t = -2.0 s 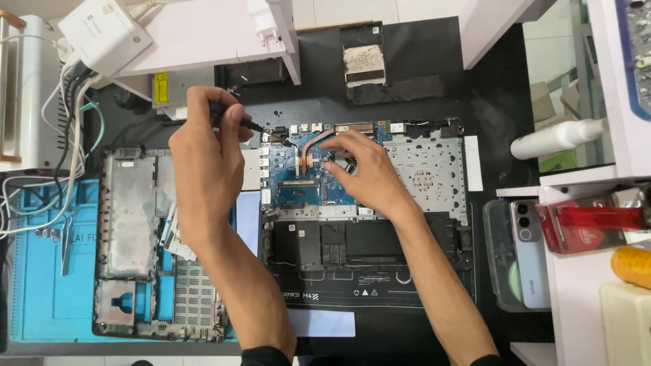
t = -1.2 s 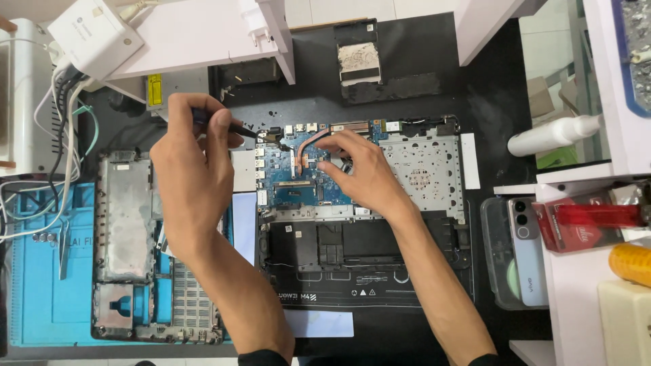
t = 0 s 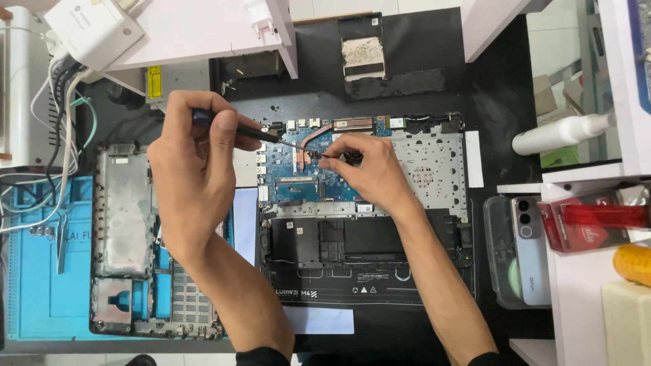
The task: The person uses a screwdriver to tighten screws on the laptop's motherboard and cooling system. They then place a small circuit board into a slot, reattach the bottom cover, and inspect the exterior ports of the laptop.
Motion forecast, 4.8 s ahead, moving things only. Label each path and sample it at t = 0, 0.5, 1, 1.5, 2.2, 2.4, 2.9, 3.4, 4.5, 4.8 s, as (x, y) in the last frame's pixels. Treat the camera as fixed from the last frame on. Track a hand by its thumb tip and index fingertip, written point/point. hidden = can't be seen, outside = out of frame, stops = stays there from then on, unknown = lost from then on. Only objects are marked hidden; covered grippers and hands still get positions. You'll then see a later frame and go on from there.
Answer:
dark-handled screwdriver: (254, 133) (258, 131) (253, 133) (243, 126) (248, 119) (248, 119) (243, 127) (254, 137) hidden hidden
left hand: (229, 107)/(225, 109) (232, 106)/(227, 110) (224, 109)/(221, 112) (225, 104)/(215, 107) (234, 95)/(224, 99) (233, 95)/(223, 101) (226, 101)/(214, 114) (248, 118)/(227, 141) (249, 133)/(250, 118) (262, 132)/(267, 123)
right hand: (323, 163)/(328, 155) (323, 161)/(329, 152) (322, 162)/(329, 152) (319, 173)/(321, 134) (318, 172)/(322, 140) stops

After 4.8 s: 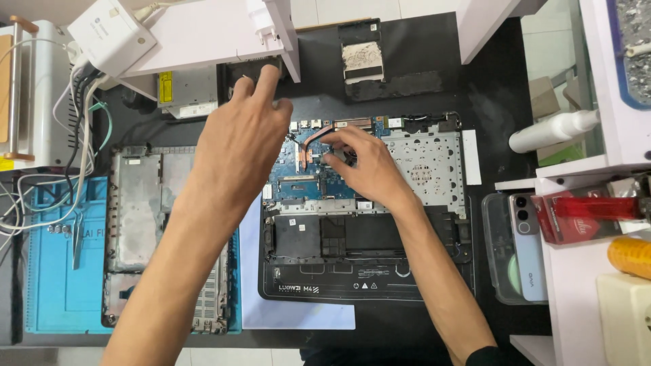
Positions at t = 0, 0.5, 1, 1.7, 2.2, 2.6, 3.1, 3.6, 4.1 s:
left hand: (262, 130)/(267, 122) (262, 130)/(258, 128) (256, 131)/(261, 110) (256, 134)/(254, 133) (271, 131)/(276, 125) (269, 124)/(264, 128) (261, 123)/(259, 126) (259, 122)/(254, 125) (245, 143)/(233, 145)
right hand: (325, 160)/(324, 141) (325, 159)/(323, 140) (325, 160)/(324, 141) (326, 159)/(325, 142) (327, 160)/(325, 141) (345, 151)/(329, 137) (387, 137)/(376, 113) (371, 154)/(370, 125) (373, 158)/(370, 126)

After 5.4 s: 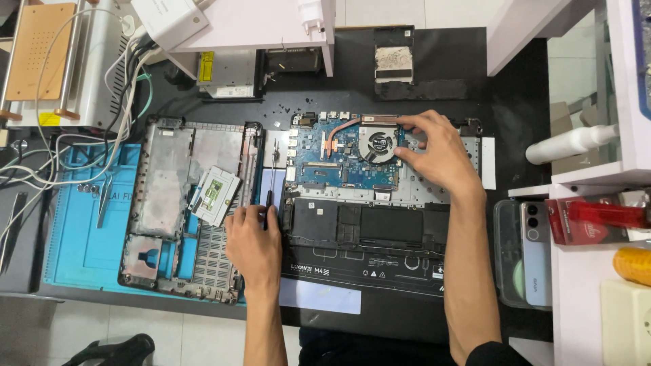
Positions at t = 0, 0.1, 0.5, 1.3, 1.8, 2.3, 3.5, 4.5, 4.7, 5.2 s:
silver touchpad with green circuit board: (215, 195) (215, 195) (210, 196) (351, 196) (405, 207) (403, 217) (400, 217) stops
left hand: (271, 208)/(263, 212) (263, 203)/(256, 208) (226, 208)/(185, 193) (333, 184)/(336, 176) (397, 194)/(399, 188) (398, 202)/(401, 196) (394, 201)/(397, 196) (395, 207)/(398, 202) (393, 209)/(398, 201) (392, 209)/(393, 204)
right hand: (397, 153)/(397, 121) (395, 153)/(396, 121) (393, 156)/(393, 123) (413, 152)/(410, 131) (420, 206)/(417, 189) (417, 211)/(415, 197) (411, 262)/(418, 238) (412, 256)/(419, 241) stops

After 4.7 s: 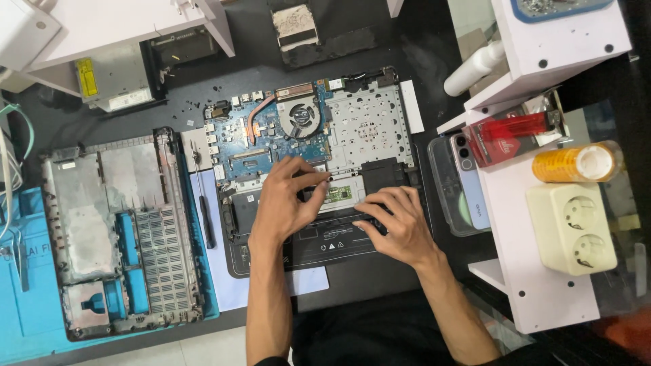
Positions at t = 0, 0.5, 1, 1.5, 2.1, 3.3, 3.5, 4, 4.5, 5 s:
dark-handled screwdriver: (202, 199) (202, 199) (202, 199) (202, 199) (202, 199) (202, 199) (202, 208) (203, 195) (137, 107) (176, 118)
left hand: (324, 185)/(326, 175) (323, 185)/(324, 180) (302, 190)/(312, 184) (303, 189)/(312, 181) (318, 182)/(322, 176) (251, 192)/(246, 182) (204, 213)/(191, 210) (203, 205)/(195, 205) (140, 126)/(150, 126) (168, 128)/(175, 132)
right hand: (359, 224)/(359, 208) (355, 224)/(357, 206) (347, 228)/(348, 191) (344, 227)/(345, 186) (342, 228)/(345, 188) (340, 228)/(342, 192) (342, 225)/(343, 195) (346, 197)/(351, 187) (342, 132)/(342, 119) (347, 126)/(351, 87)

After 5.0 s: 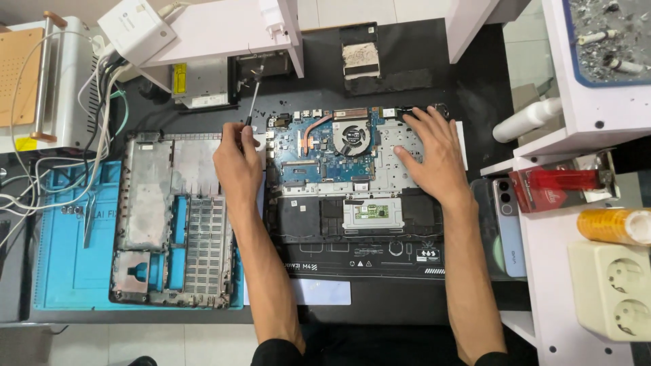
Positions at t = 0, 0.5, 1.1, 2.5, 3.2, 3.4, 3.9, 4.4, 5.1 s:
dark-handled screwdriver: (249, 118) (241, 129) (256, 135) (310, 154) (311, 153) (311, 154) (315, 154) (313, 155) (296, 142)
left hand: (243, 125)/(246, 130) (241, 133)/(233, 126) (248, 138)/(245, 136) (307, 159)/(308, 149) (308, 159)/(309, 150) (308, 159)/(310, 149) (310, 160)/(311, 150) (308, 159)/(307, 151) (279, 127)/(283, 128)
right hand: (397, 151)/(408, 117) (396, 149)/(405, 121) (399, 143)/(407, 116) (381, 155)/(383, 152) (379, 160)/(377, 147) (379, 159)/(378, 149) (378, 161)/(381, 152) (378, 163)/(379, 154) (371, 178)/(374, 150)

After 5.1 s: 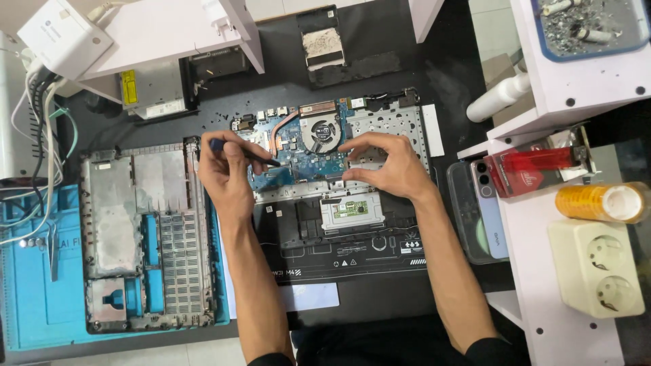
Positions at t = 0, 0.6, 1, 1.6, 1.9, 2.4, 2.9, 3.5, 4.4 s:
dark-handled screwdriver: (254, 156) (287, 175) (290, 177) (321, 207) hidden hidden hidden hidden hidden
left hand: (232, 141)/(240, 141) (268, 157)/(275, 155) (277, 159)/(281, 158) (323, 213)/(324, 204) (302, 228)/(308, 209) (314, 223)/(324, 202) (303, 208)/(295, 202) (309, 209)/(304, 195) (312, 213)/(308, 206)
right hand: (343, 180)/(342, 150) (343, 173)/(344, 148) (343, 170)/(343, 147) (347, 164)/(345, 147) stops

